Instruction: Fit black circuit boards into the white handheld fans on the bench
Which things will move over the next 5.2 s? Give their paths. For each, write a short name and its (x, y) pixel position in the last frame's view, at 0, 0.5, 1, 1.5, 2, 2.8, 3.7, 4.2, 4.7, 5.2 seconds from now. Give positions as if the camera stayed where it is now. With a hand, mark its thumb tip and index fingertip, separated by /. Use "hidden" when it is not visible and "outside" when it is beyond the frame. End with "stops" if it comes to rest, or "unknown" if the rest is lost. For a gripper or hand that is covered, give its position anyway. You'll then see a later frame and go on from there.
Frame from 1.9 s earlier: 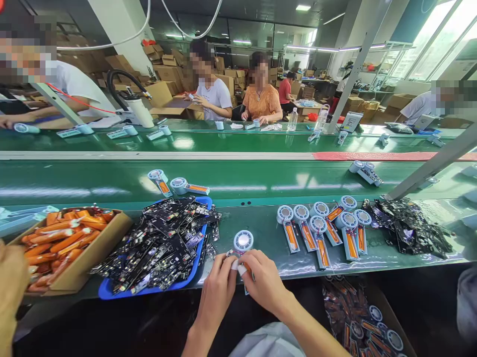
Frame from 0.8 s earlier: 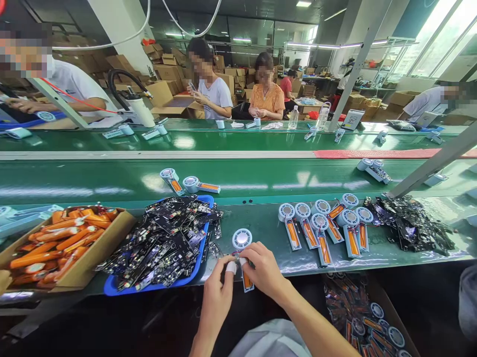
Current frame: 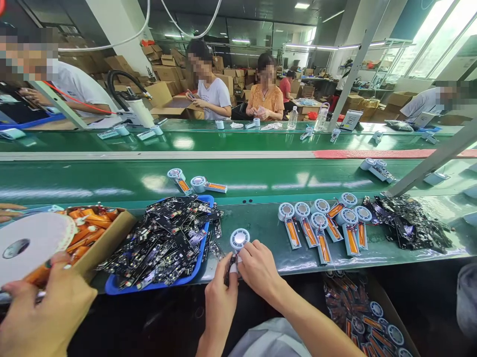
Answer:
black circuit board: (230, 264) (231, 264) (233, 262) (227, 265) (225, 266) (260, 271) (250, 262) (254, 266) (259, 263) (253, 261)
left hand: (232, 268)/(233, 255) (232, 267)/(234, 254) (231, 270)/(235, 253) (228, 265)/(236, 254) (230, 264)/(238, 254) (254, 259)/(254, 256) (241, 251)/(236, 243) (243, 258)/(245, 246) (246, 252)/(247, 247) (248, 249)/(252, 246)
right hand: (240, 256)/(240, 263) (238, 256)/(239, 263) (239, 255)/(236, 261) (238, 257)/(232, 258) (238, 256)/(237, 259) (250, 262)/(246, 260) (260, 263)/(258, 267) (251, 258)/(259, 275) (254, 265)/(254, 251) (266, 270)/(253, 253)

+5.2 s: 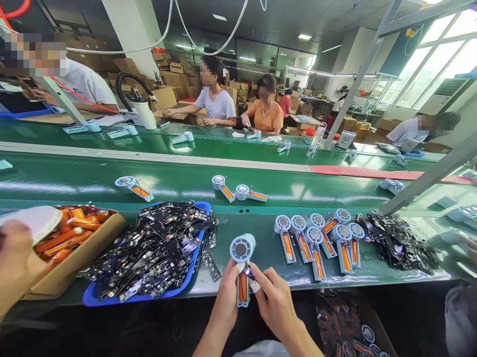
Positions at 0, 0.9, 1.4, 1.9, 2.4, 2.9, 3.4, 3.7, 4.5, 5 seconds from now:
pale blue handheld fan with orange battery: (242, 264) (240, 244) (236, 240) stops
black circuit board: (250, 274) (242, 258) (229, 252) stops
pale blue handheld fan with orange battery: (285, 236) (285, 236) (284, 232) (273, 249) (267, 253) stops
black circuit board: (212, 266) (212, 266) (214, 257) (261, 258) (245, 262) (243, 267) (252, 260) (253, 259) (248, 263) (257, 263)
left hand: (244, 261)/(247, 258) (238, 256)/(244, 255) (209, 262)/(204, 251) (266, 262)/(262, 252) (243, 266)/(242, 258) (251, 261)/(249, 269) (246, 259)/(254, 266) (256, 259)/(254, 268) (260, 262)/(256, 270) (254, 265)/(254, 282)
right hand: (260, 284)/(248, 265) (248, 274)/(244, 246) (275, 249)/(273, 237) (276, 250)/(270, 251) (267, 269)/(259, 264) (267, 262)/(262, 260) (270, 267)/(256, 258) (272, 266)/(258, 254) (264, 264)/(256, 266) (261, 263)/(255, 266)

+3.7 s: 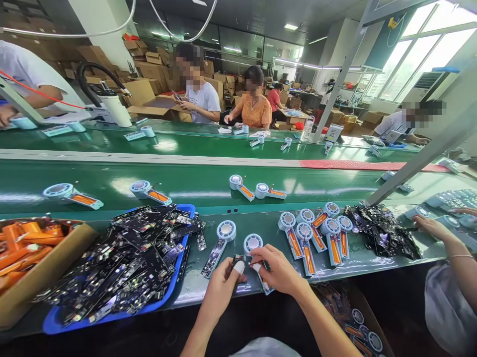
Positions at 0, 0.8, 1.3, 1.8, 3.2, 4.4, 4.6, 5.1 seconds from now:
left hand: (245, 262)/(243, 270) (248, 264)/(246, 272) (243, 267)/(244, 284) (238, 273)/(246, 279) (227, 279)/(249, 266) (239, 271)/(253, 263) (244, 267)/(251, 263) (246, 267)/(248, 267)
right hand: (262, 266)/(247, 256) (254, 265)/(245, 268) (250, 264)/(244, 268) (253, 263)/(245, 263) (261, 262)/(251, 256) (253, 255)/(249, 259) (251, 257)/(247, 258) (252, 264)/(243, 267)

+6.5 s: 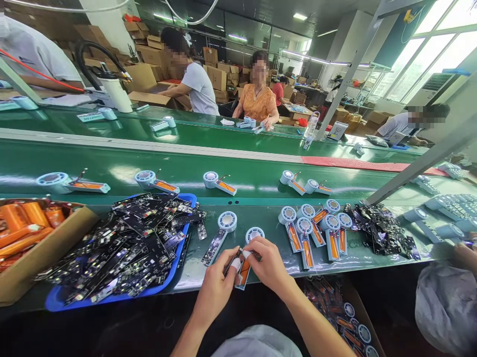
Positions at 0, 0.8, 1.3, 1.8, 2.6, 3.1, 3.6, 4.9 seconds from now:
black circuit board: (232, 261) (230, 261) (230, 260) (235, 257) (237, 259) (242, 255) (231, 265) (278, 270)
left hand: (236, 262)/(242, 251) (234, 260)/(242, 250) (232, 260)/(237, 249) (229, 261)/(241, 246) (235, 262)/(240, 256) (235, 268)/(245, 257) (235, 264)/(245, 259) (258, 255)/(259, 253)
right hand: (250, 253)/(242, 256) (256, 248)/(246, 246) (263, 259)/(257, 263) (260, 244)/(259, 242) (251, 258)/(244, 258) (251, 257)/(244, 260) (250, 257)/(239, 253) (276, 267)/(271, 241)

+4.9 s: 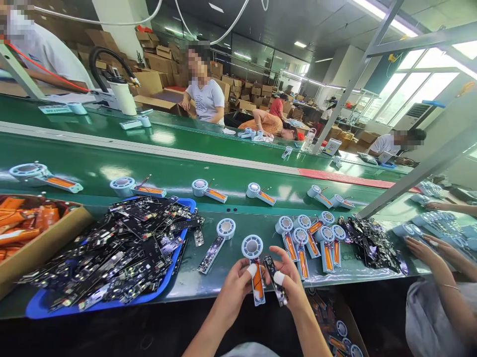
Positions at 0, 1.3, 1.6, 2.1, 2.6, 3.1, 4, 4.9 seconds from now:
pale blue handheld fan with orange battery: (254, 262) (238, 251) (240, 255) (243, 258) (239, 255) (240, 255) (241, 258) (239, 255)
black circuit board: (275, 280) (258, 262) (258, 282) (257, 278) (252, 274) (249, 268) (251, 270) (248, 266)
left hand: (255, 264)/(255, 263) (241, 258)/(233, 249) (243, 259)/(236, 252) (241, 263)/(239, 253) (239, 263)/(236, 254) (238, 256)/(238, 251) (244, 257)/(244, 258) (235, 252)/(240, 254)
right hand: (273, 276)/(268, 250) (270, 263)/(259, 260) (255, 287)/(253, 291) (255, 264)/(251, 282) (246, 280)/(248, 266) (257, 282)/(249, 262) (262, 284)/(252, 263) (261, 279)/(249, 258)

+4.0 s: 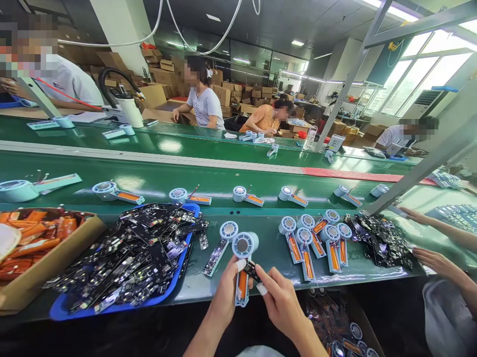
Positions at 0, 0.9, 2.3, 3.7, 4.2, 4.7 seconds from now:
pale blue handheld fan with orange battery: (224, 242) (224, 242) (224, 242) (257, 181) (286, 187) (291, 188)
black circuit board: (216, 257) (216, 257) (216, 257) hidden (292, 193) (295, 193)
pale blue handheld fan with orange battery: (243, 260) (242, 256) (245, 246) (269, 181) (295, 186) (300, 189)
black circuit board: (253, 272) (251, 267) (248, 269) hidden hidden (304, 196)
pale blue handheld fan with orange battery: (247, 196) (247, 196) (247, 196) (247, 196) (247, 196) (232, 181)
pale blue handheld fan with orange battery: (189, 197) (189, 197) (189, 197) (189, 197) (189, 197) (226, 191)
left hand: (246, 259)/(247, 260) (237, 254)/(243, 256) (245, 252)/(249, 250) (234, 252)/(238, 249) unknown
right hand: (265, 285)/(255, 264) (265, 281)/(252, 259) (247, 290)/(250, 254) (260, 189)/(265, 186) (284, 192)/(286, 188) (231, 207)/(235, 200)

